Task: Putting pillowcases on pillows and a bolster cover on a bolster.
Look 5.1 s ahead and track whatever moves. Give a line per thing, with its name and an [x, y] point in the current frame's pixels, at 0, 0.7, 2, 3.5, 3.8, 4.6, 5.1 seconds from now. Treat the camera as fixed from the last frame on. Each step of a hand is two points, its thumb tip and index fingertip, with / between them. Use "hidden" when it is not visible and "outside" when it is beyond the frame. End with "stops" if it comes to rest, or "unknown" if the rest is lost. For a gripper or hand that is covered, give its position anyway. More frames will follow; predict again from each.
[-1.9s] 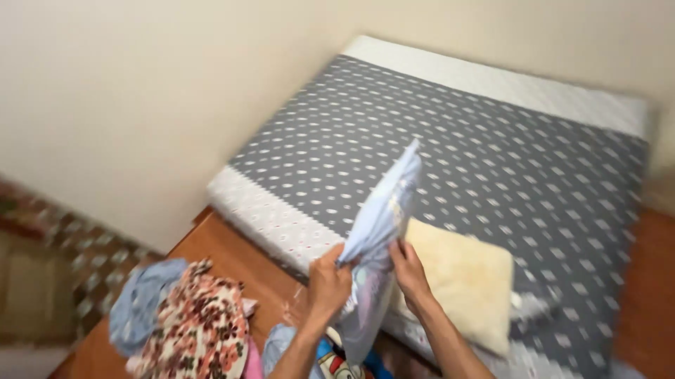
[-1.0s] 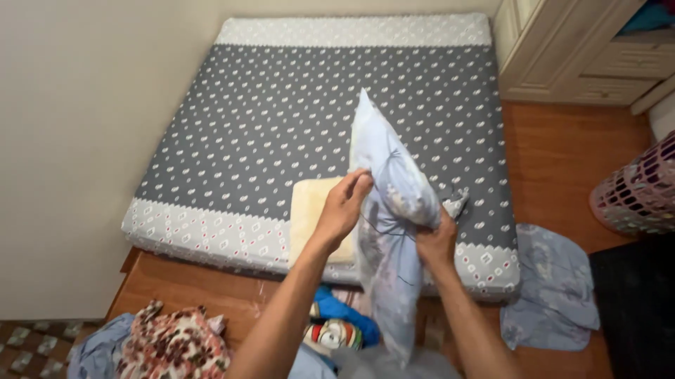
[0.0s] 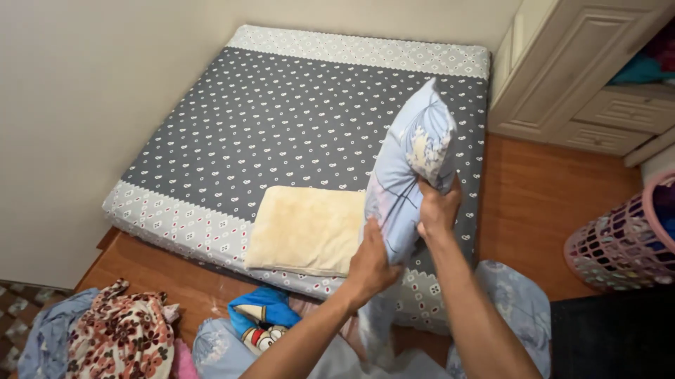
light blue floral pillowcase: [403, 195] [372, 230] [407, 217] [416, 228] [397, 248] [371, 272] [366, 272]
cream pillow: hidden hidden hidden hidden hidden [388, 214] [391, 248]
left hand: [400, 266]/[371, 218] [375, 207]/[371, 195] [349, 162]/[348, 161] [389, 173]/[393, 160] [400, 187]/[399, 178] [380, 193]/[370, 184] [393, 208]/[384, 218]
right hand: [419, 177]/[435, 159] [415, 202]/[405, 190] [443, 213]/[449, 198] [452, 220]/[452, 208] [420, 197]/[438, 185] [388, 224]/[403, 201] [390, 215]/[405, 195]

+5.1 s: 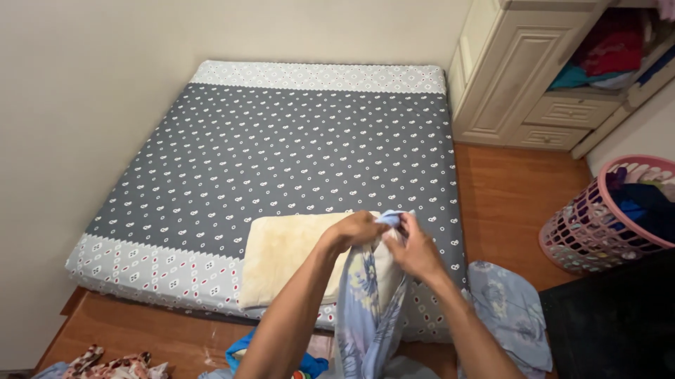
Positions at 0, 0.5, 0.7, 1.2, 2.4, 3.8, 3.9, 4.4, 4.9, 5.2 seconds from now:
light blue floral pillowcase: [367, 295] [367, 300] [373, 307] [385, 307] [344, 292] [256, 315] [248, 320] [322, 300] [353, 278] [361, 291]
cream pillow: [388, 268] [389, 252] [393, 242] [402, 222] [391, 230] [352, 241] [340, 242] [307, 242] [313, 235] [317, 255]
left hand: [386, 228]/[377, 239] [372, 209]/[367, 226] [354, 222]/[345, 227] [383, 295]/[377, 271] [334, 261]/[334, 260] [300, 251]/[304, 231] [289, 253]/[291, 233] [296, 247]/[278, 218] [285, 257]/[281, 247] [295, 271]/[294, 261]
right hand: [385, 235]/[396, 214] [392, 237]/[390, 228] [404, 217]/[403, 213] [421, 190]/[417, 190] [351, 247]/[352, 235] [328, 241]/[325, 193] [337, 247]/[337, 200] [329, 229]/[314, 219] [383, 196]/[385, 177] [369, 203]/[364, 191]

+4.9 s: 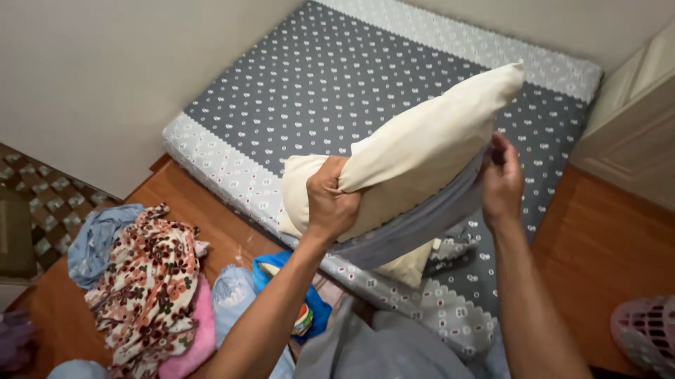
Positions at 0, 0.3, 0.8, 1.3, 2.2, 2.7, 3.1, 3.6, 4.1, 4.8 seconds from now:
light blue floral pillowcase: [422, 224] [418, 241] [417, 249] [426, 228] [404, 249] [279, 212] [348, 240] [286, 211] [290, 228] [282, 227]
cream pillow: [401, 163] [395, 185] [352, 220] [343, 211] [398, 183] [396, 182] [419, 192] [435, 202] [400, 230] [394, 231]
left hand: [364, 176]/[364, 164] [369, 194]/[371, 184] [384, 213]/[388, 182] [357, 190]/[366, 164] [313, 192]/[323, 179] [363, 172]/[367, 155] [324, 201]/[333, 191] [356, 195]/[360, 179] [269, 194]/[273, 188] [322, 176]/[320, 179]
right hand: [487, 152]/[497, 132] [464, 156]/[463, 141] [433, 184]/[425, 180] [458, 204]/[459, 197] [458, 176]/[473, 160] [407, 173]/[400, 155] [426, 170]/[430, 157] [384, 185]/[383, 185] [422, 202]/[415, 184] [378, 215]/[371, 206]

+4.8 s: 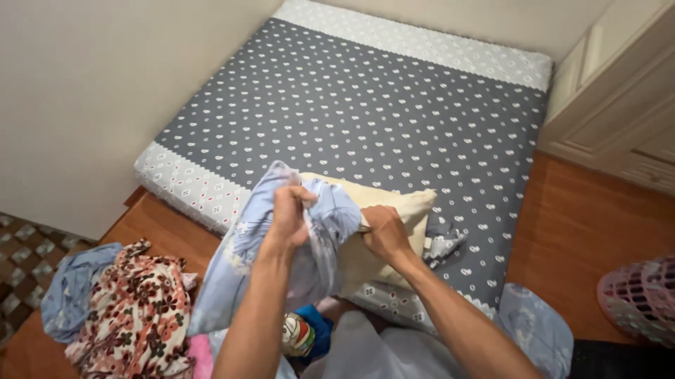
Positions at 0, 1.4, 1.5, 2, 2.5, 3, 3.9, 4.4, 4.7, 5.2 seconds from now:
light blue floral pillowcase: [269, 247] [250, 214] [277, 212] [367, 228] [438, 253] [556, 346] [564, 354] [564, 354] [564, 354] hidden
cream pillow: [380, 240] [412, 184] [397, 187] [352, 242] stops
left hand: [305, 192]/[304, 195] [248, 181]/[244, 188] [265, 182]/[262, 187] [329, 190]/[341, 194] [410, 222]/[406, 228] [513, 285]/[508, 278] [594, 328]/[586, 324] [496, 275]/[490, 276] [403, 287]/[400, 286] [311, 358]/[313, 357]
right hand: [365, 226]/[357, 218] [402, 158]/[407, 163] [374, 178]/[372, 180] [409, 232]/[407, 220] [500, 270]/[504, 263] [635, 374]/[646, 361] outside [553, 307]/[549, 302] [474, 298]/[468, 296] [375, 303]/[372, 302]

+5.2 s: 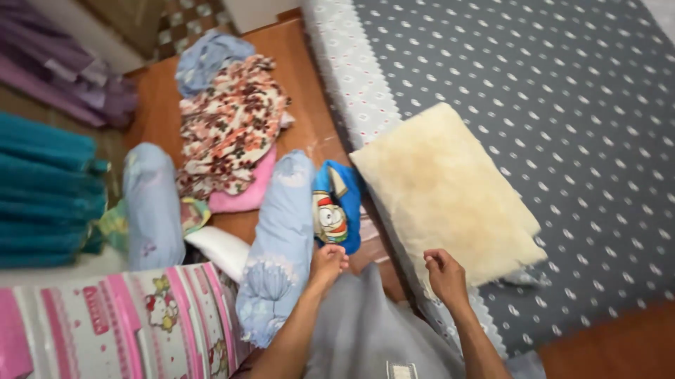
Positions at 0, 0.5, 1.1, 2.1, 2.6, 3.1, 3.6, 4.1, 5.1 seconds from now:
bolster in light blue drawstring cover: [280, 247] [280, 247] [280, 247] [274, 249] [280, 249] [266, 219] [283, 216] [289, 193] [308, 201]
left hand: [341, 249]/[343, 250] [289, 248]/[293, 248] [238, 284]/[243, 284] [246, 315]/[237, 329] [244, 323]/[246, 331] [242, 266]/[246, 262] [237, 203]/[240, 195] [243, 170]/[246, 163] [247, 179]/[249, 158]
right hand: [429, 256]/[427, 254] [330, 236]/[330, 233] [246, 258]/[247, 258] [226, 301]/[225, 299] [227, 292]/[227, 291] [238, 263]/[231, 255] [250, 202]/[248, 185] [271, 157]/[267, 150] [308, 169]/[309, 164]

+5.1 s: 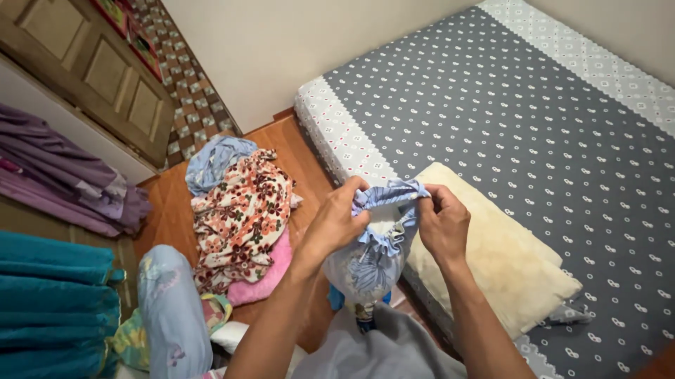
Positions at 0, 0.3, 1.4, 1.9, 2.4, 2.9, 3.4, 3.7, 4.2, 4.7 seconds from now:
bolster in light blue drawstring cover: [371, 247] [369, 238] [371, 250] [372, 242] [355, 256] [346, 256] [351, 250] [349, 256] [356, 261] [362, 264]
left hand: [365, 210]/[365, 189] [351, 198]/[344, 184] [378, 246]/[373, 237] [382, 246]/[359, 232] [331, 257]/[326, 241] [317, 235]/[311, 223] [328, 262]/[320, 260] [333, 254]/[318, 244] [337, 278]/[322, 248] [352, 264]/[368, 248]
right hand: [424, 192]/[420, 188] [421, 190]/[417, 188] [418, 194]/[413, 188] [403, 225]/[423, 230] [380, 247]/[399, 246] [395, 262]/[404, 253] [404, 239]/[407, 233] [398, 244]/[405, 239] [401, 252]/[421, 252] [386, 243]/[407, 245]

